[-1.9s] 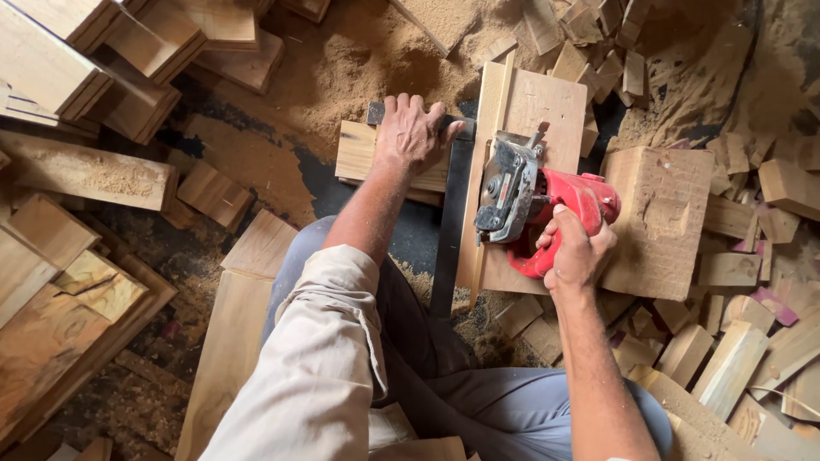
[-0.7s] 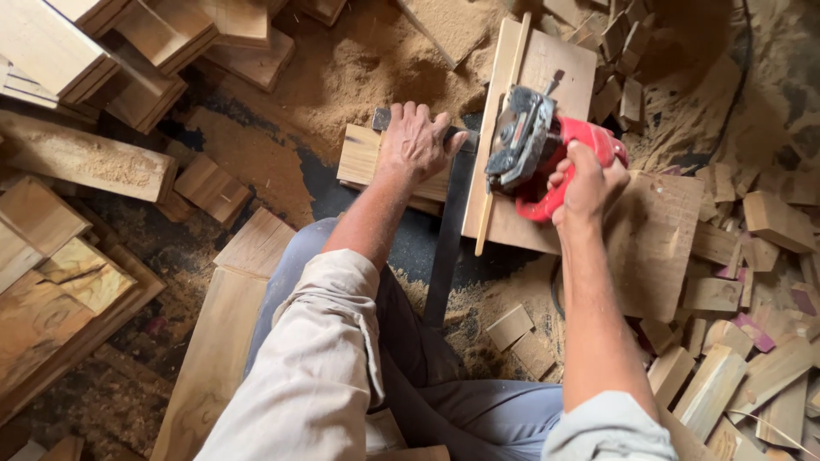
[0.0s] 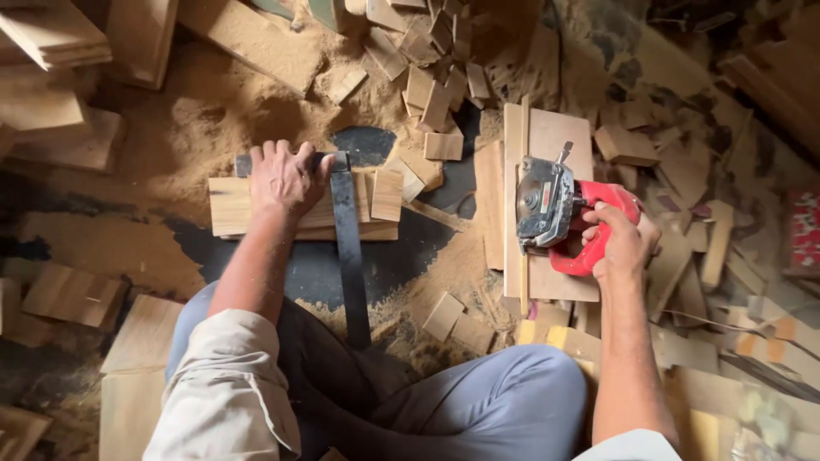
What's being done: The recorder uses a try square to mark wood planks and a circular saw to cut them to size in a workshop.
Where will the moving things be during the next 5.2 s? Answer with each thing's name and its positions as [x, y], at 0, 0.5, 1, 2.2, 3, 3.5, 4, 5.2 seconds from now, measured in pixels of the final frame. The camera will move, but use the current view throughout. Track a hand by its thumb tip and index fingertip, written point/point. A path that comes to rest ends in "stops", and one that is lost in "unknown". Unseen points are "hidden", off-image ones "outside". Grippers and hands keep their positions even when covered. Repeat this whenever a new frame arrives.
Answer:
red circular saw with wooden base: [570, 211] [545, 164] [526, 170] stops
black metal try square: [346, 220] [345, 220] [336, 217] [384, 176] [334, 187] [337, 191] [330, 200] [339, 185]
short wooden plank with dark grain: [301, 205] [304, 202] [294, 200] [244, 195] outside outside outside outside
left hand: [331, 160]/[305, 158] [326, 157]/[299, 155] [320, 153]/[293, 152] [263, 193]/[244, 149] outside outside outside outside
right hand: [600, 205]/[605, 190] [582, 151]/[583, 139] [377, 223]/[361, 155] [375, 231]/[380, 224] [343, 249]/[347, 238] [344, 246]/[347, 239] [342, 254]/[344, 247] [342, 239]/[347, 234]

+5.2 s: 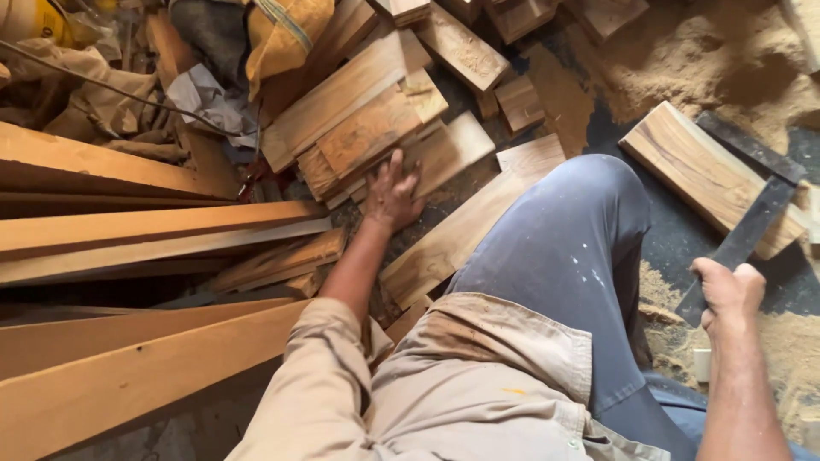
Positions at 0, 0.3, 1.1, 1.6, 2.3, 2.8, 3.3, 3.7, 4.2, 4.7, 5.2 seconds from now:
black metal try square: [752, 225] [733, 226] [741, 239] [734, 241] [734, 264] [774, 257] outside [716, 311] [711, 317] [704, 297] [717, 307]
short wooden plank with dark grain: [423, 164] [404, 177] [401, 194] stops
pale wooden plank with a knot: [609, 13] [609, 13] [609, 13] [609, 13] [609, 13] [609, 13] [609, 13] [609, 13] [609, 13] [591, 6] [616, 4]
left hand: [425, 204]/[419, 166] [405, 217]/[401, 182] [452, 260]/[467, 222] [451, 265]/[465, 216] [469, 251]/[474, 206] [654, 99]/[666, 54] [575, 88]/[585, 59] [626, 40]/[641, 6] [637, 44]/[656, 10] [594, 48]/[599, 40] [620, 34]/[646, 3]
right hand: [694, 265]/[702, 267] [687, 269]/[693, 268] [689, 279]/[697, 280] [683, 283]/[690, 290] [671, 291]/[706, 305] [697, 288]/[704, 292] [749, 383]/[769, 399] [643, 382]/[655, 377] [643, 379]/[660, 378] [648, 357]/[662, 359] [656, 350]/[668, 340]

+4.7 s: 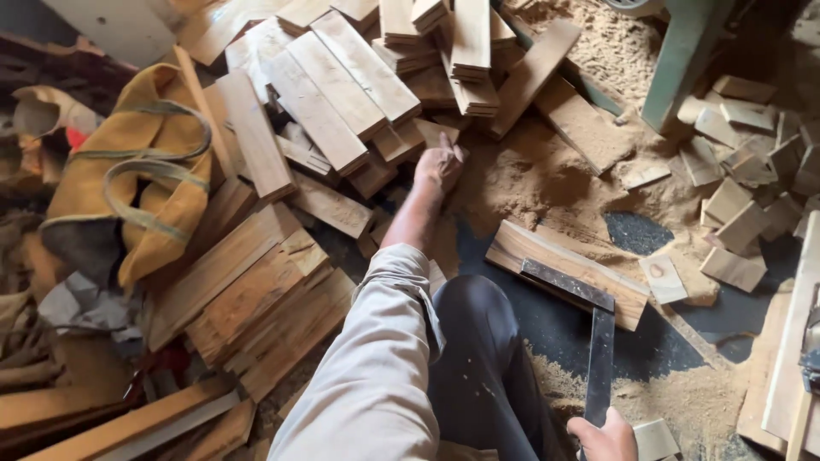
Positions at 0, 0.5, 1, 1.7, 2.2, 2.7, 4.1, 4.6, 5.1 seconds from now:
red circular saw with wooden base: [805, 346] [805, 346] [805, 346] [805, 346] [805, 346] [805, 346] outside outside [722, 365]
black metal try square: [601, 348] [619, 352] [615, 330] [635, 322] [787, 413] [736, 395] [636, 338] [622, 342] [623, 336]
pale wooden plank with a knot: [433, 133] [446, 132] [448, 133] [491, 188] [585, 261] [597, 272] [605, 280] [586, 276] [585, 270]
left hand: [450, 158]/[453, 151] [463, 148]/[474, 123] [450, 183]/[471, 152] [591, 220]/[610, 172] [651, 333]/[704, 295] [590, 312]/[628, 253] [635, 285]/[620, 259] [628, 286]/[608, 256] [632, 283]/[607, 254]
right hand: [576, 423]/[590, 420] [587, 409]/[593, 395] [588, 401]/[602, 394] [613, 402]/[616, 400] [678, 459]/outside [646, 447]/[662, 447] outside outside [738, 414]/[734, 418]

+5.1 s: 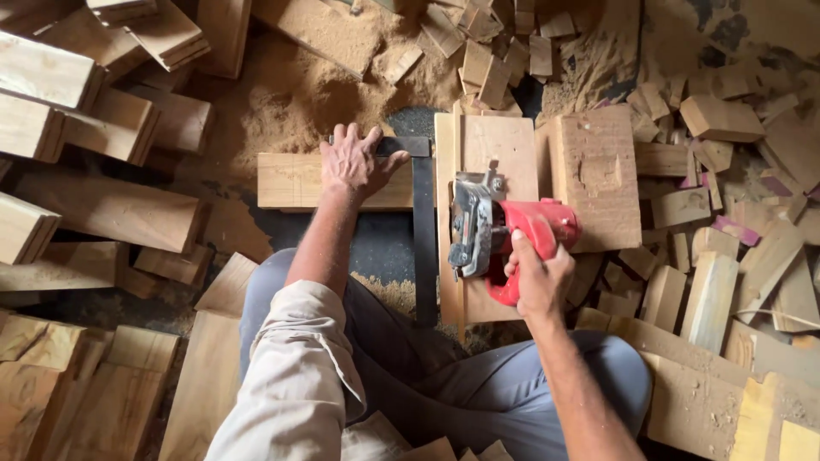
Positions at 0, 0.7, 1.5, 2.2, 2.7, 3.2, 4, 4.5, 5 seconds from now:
red circular saw with wooden base: [502, 228] [490, 223] [489, 217] [476, 196] [469, 179] [463, 165] [489, 126] [656, 175] [588, 158]
black metal try square: [424, 207] [422, 210] [422, 207] [420, 204] [418, 201] [417, 202] [417, 201] [422, 206] [404, 205]
pale wooden plank with a knot: [361, 181] [358, 182] [357, 179] [351, 177] [346, 175] [343, 173] [346, 175] [350, 175] [338, 179]
left hand: [409, 157]/[377, 136] [409, 159]/[375, 138] [410, 156]/[376, 135] [404, 155]/[374, 135] [401, 151]/[371, 134] [400, 149]/[371, 132] [400, 149]/[371, 129] [407, 150]/[376, 134] [391, 155]/[358, 135]
right hand: [520, 231]/[518, 234] [515, 236]/[510, 236] [515, 226]/[510, 227] [511, 203]/[508, 208] [508, 183]/[506, 185] [506, 166]/[503, 168] [543, 114]/[544, 124] [699, 176]/[701, 170] [631, 155]/[635, 139]

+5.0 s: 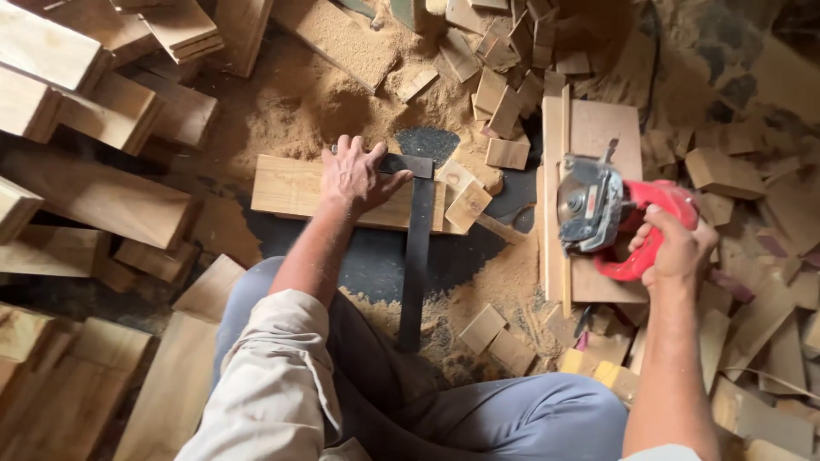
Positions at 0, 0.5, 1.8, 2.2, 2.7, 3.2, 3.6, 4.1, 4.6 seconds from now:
red circular saw with wooden base: [615, 209] [640, 197] [640, 197] [640, 197] [640, 197] [624, 202] [559, 225] [485, 257] [482, 247]
black metal try square: [419, 227] [433, 223] [527, 150] [498, 185] [433, 195] [423, 217] stops
pale wooden plank with a knot: [356, 193] [374, 190] [369, 161] [373, 167] [375, 176] [367, 187] [362, 188] [358, 188] [358, 182]
left hand: [413, 176]/[381, 151] [424, 170]/[393, 144] [377, 184]/[386, 146] [373, 180]/[379, 136] [415, 164]/[398, 133] [407, 171]/[391, 139] stops
right hand: [654, 208]/[660, 192] [531, 222]/[555, 173] [483, 215]/[495, 217] [463, 245]/[472, 238] [440, 236]/[460, 231] [654, 196]/[657, 188] [586, 224]/[588, 219] [508, 267]/[504, 272] [507, 262]/[503, 267]

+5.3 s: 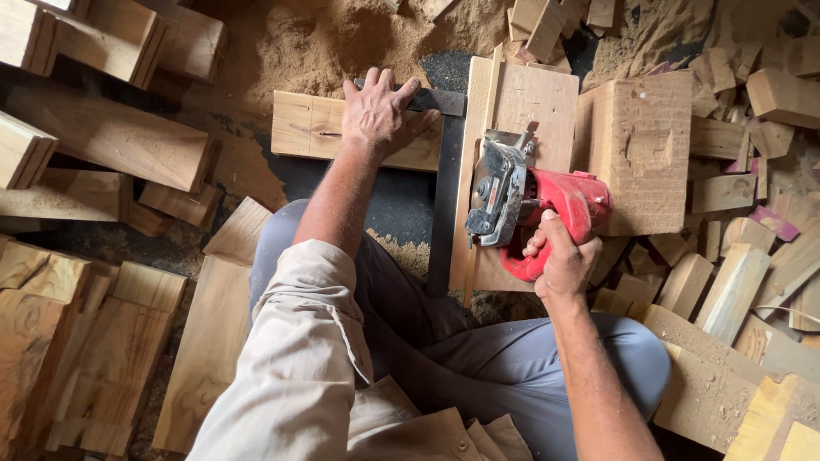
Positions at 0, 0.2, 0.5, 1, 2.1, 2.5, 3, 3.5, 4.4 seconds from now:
red circular saw with wooden base: [523, 199] [524, 194] [521, 182] [518, 161] [576, 103] [730, 180] [671, 126] stops
black metal try square: [447, 173] [448, 172] [446, 172] [445, 171] [446, 169] [445, 170] [434, 170] [436, 173] [476, 134]
pale wooden plank with a knot: [379, 132] [380, 131] [376, 132] [374, 130] [380, 128] [375, 127] [372, 131] [375, 132] [385, 109]
left hand: [436, 115]/[414, 81] [436, 115]/[414, 83] [435, 116]/[412, 86] [434, 114]/[410, 83] [430, 111]/[411, 80] [435, 113]/[415, 84] [423, 114]/[402, 83] [424, 115]/[404, 81] [404, 96]/[397, 47]
right hand: [548, 214]/[544, 218] [550, 208]/[545, 214] [548, 198]/[545, 203] [552, 173]/[547, 181] [630, 100]/[625, 102] [757, 186]/[756, 181] [709, 124]/[712, 114] [497, 178]/[501, 108] [457, 177]/[462, 181]

